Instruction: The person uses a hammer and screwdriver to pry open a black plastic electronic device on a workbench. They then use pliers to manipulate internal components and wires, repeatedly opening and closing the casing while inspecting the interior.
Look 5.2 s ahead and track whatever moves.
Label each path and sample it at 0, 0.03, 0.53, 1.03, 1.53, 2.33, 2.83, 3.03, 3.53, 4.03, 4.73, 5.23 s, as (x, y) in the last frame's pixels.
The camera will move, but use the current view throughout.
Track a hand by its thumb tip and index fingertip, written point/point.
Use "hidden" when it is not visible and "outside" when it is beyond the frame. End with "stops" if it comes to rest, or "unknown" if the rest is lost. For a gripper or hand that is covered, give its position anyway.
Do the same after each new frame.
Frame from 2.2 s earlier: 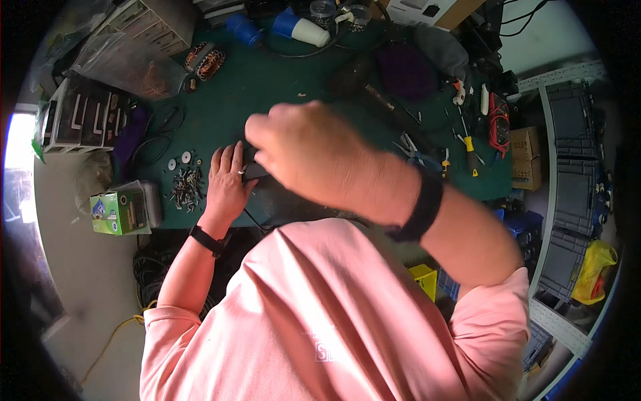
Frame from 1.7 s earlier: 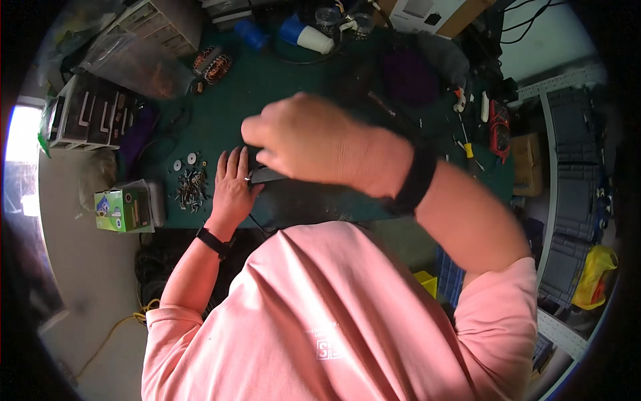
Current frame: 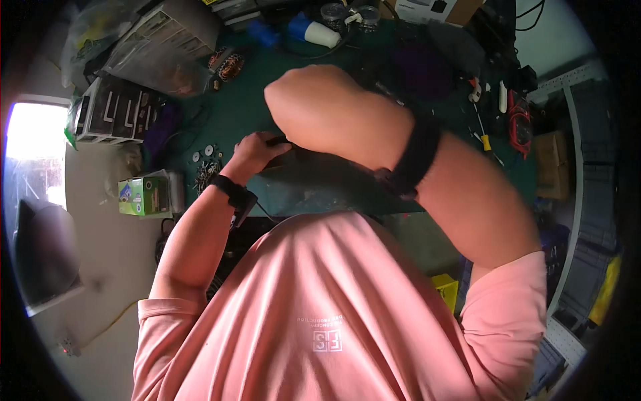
black plastic electronic device: (278, 150) (279, 151) (292, 155) (289, 151) (287, 149) (283, 145) (288, 152) (288, 153) (291, 154) (294, 156) (294, 161) (294, 165)
blue-handled scraper: hidden hidden hidden (341, 139) (346, 135) (325, 151) (312, 162) (306, 137) (305, 153) (305, 167) (301, 165) (299, 164)
right hand: (290, 127)/(295, 116) (292, 126)/(296, 116) (289, 141)/(295, 134) (363, 153)/(371, 148) (364, 152)/(372, 145) (310, 152)/(315, 153) (322, 192)/(331, 182) (319, 152)/(326, 156) (286, 159)/(288, 158) (315, 196)/(321, 178) (275, 141)/(278, 137) (306, 196)/(310, 179)

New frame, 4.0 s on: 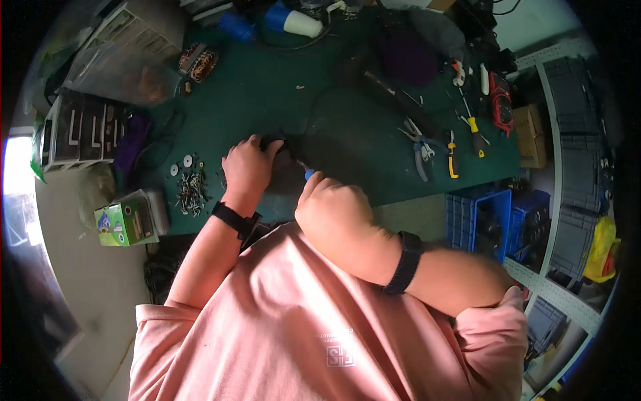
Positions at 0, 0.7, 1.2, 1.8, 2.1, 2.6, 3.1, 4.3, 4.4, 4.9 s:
black plastic electronic device: (281, 157) (283, 163) (284, 167) (266, 166) (267, 158) (262, 159) (265, 160) (278, 169) (280, 171) (284, 172)
blue-handled scraper: (307, 172) (305, 171) (303, 170) (302, 160) (321, 141) (359, 116) (345, 109) (382, 153) stops
small silver wrench: hidden hidden hidden hidden (252, 181) (249, 183) (244, 187) (281, 213) (281, 216) (288, 212)
left hand: (279, 144)/(259, 148) (270, 152)/(259, 147) (282, 148)/(260, 153) (245, 159)/(235, 147) (257, 180)/(244, 157) (252, 180)/(231, 162) (248, 184)/(223, 169) (278, 201)/(253, 175) (282, 199)/(258, 162) (282, 193)/(255, 157)
right hand: (319, 201)/(324, 181) (271, 146)/(273, 142) (312, 203)/(314, 185) (321, 158)/(323, 159) (342, 144)/(339, 130) (398, 120)/(383, 96) (380, 118)/(369, 92) (276, 199)/(297, 193) (278, 200)/(289, 196) (286, 198)/(295, 207)

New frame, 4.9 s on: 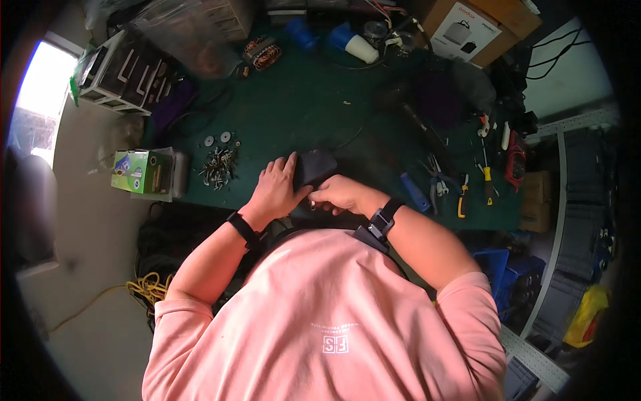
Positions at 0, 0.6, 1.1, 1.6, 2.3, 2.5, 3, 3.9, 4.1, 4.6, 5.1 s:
black plastic electronic device: (312, 172) (304, 166) (308, 170) (306, 169) (308, 175) (301, 176) (300, 168) (344, 148) (342, 150) (327, 141) (302, 144)
small silver wrench: (314, 204) (325, 178) (344, 173) (336, 176) (387, 148) (436, 150) (460, 168) stops
left hand: (305, 191)/(290, 152) (309, 183)/(286, 156) (314, 186)/(291, 158) (313, 184)/(290, 160) (307, 181)/(296, 169) (303, 184)/(292, 170) (304, 175)/(289, 155) (350, 143)/(342, 154) (344, 144)/(343, 161) (327, 160)/(309, 151) (294, 163)/(283, 141)
right hand: (308, 197)/(314, 207) (327, 183)/(334, 196) (351, 179)/(360, 186) (348, 180)/(350, 182) (400, 157)/(400, 165) (444, 163)/(441, 167) (463, 178)/(463, 181) (344, 164)/(335, 162) (342, 165)/(334, 174) (326, 152)/(315, 168) (410, 193)/(417, 174)

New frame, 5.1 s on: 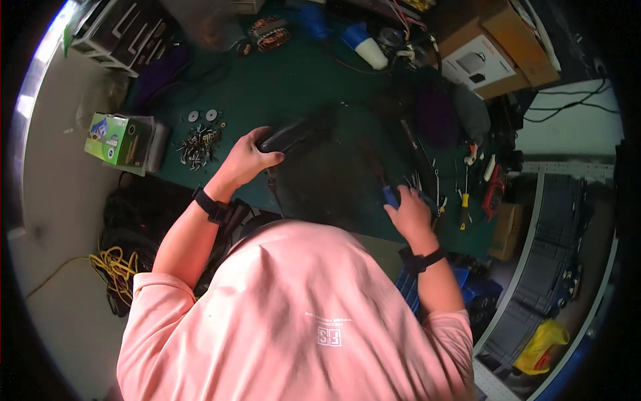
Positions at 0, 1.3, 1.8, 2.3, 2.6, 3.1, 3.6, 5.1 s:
black plastic electronic device: (291, 137) (282, 144) (290, 144) (293, 142) (288, 133) (284, 134) (284, 133) (272, 132)
blue-handled scraper: (387, 189) (301, 116) (314, 119) (333, 117) (369, 163) (357, 182) (355, 178) (340, 143)
left hand: (280, 157)/(271, 130) (274, 158)/(260, 134) (282, 163)/(269, 152) (285, 154)/(266, 135) (288, 146)/(259, 120) (290, 146)/(270, 126) stops
right hand: (388, 205)/(399, 188) (303, 147)/(316, 119) (306, 146)/(327, 123) (323, 144)/(341, 123) (379, 183)/(380, 156) (373, 201)/(371, 177) (370, 196)/(370, 175) (362, 157)/(369, 143)

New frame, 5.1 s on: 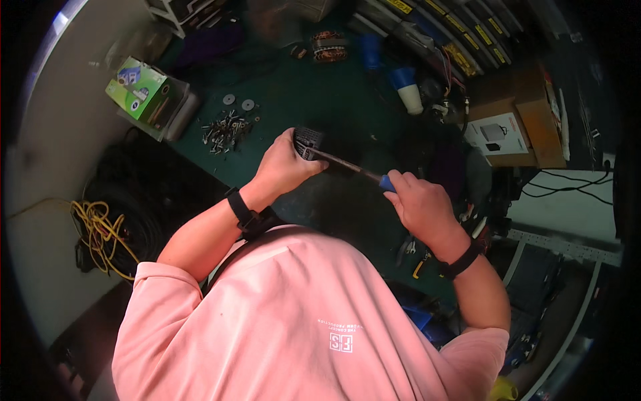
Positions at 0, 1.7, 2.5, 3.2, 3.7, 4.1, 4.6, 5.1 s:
black plastic electronic device: (309, 144) (305, 142) (331, 140) (363, 155) (361, 168) (362, 163) (356, 170) (356, 175)
blue-handled scraper: (379, 178) (356, 176) (370, 201) (413, 188) (418, 197) (417, 180) (409, 223) (408, 227)
left hand: (322, 163)/(306, 142) (322, 155)/(302, 139) (337, 164)/(312, 118) (360, 172)/(355, 128) (355, 181)/(355, 139) (358, 180)/(355, 135) (345, 190)/(367, 136) (345, 190)/(370, 137)
right hand: (387, 194)/(397, 184) (360, 192)/(373, 187) (370, 216)/(384, 212) (417, 207)/(429, 206) (422, 209)/(432, 214) (426, 205)/(438, 200) (410, 239)/(423, 236) (409, 242)/(420, 237)

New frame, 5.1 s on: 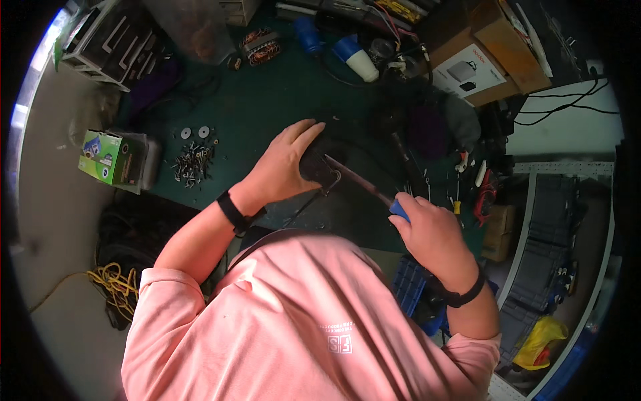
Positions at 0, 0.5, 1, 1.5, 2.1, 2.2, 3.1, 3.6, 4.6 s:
black plastic electronic device: (320, 165) (288, 151) (307, 145) (321, 157) (310, 155) (311, 154) (312, 150) (308, 156) (284, 139)
blue-handled scraper: (389, 203) (356, 180) (368, 180) (379, 173) (368, 179) (367, 183) (366, 188) (372, 171) (322, 151)
left hand: (316, 183)/(321, 123) (303, 175)/(259, 126) (316, 161)/(290, 121) (324, 167)/(307, 127) (316, 172)/(295, 125) (318, 170)/(296, 126) (316, 164)/(295, 124) (314, 168)/(294, 129) (298, 149)/(268, 117)
right hand: (394, 219)/(405, 209) (368, 197)/(382, 191) (384, 197)/(394, 198) (391, 193)/(405, 186) (399, 204)/(400, 189) (395, 214)/(396, 193) (384, 214)/(381, 190) (395, 182)/(394, 181) (360, 191)/(361, 185)

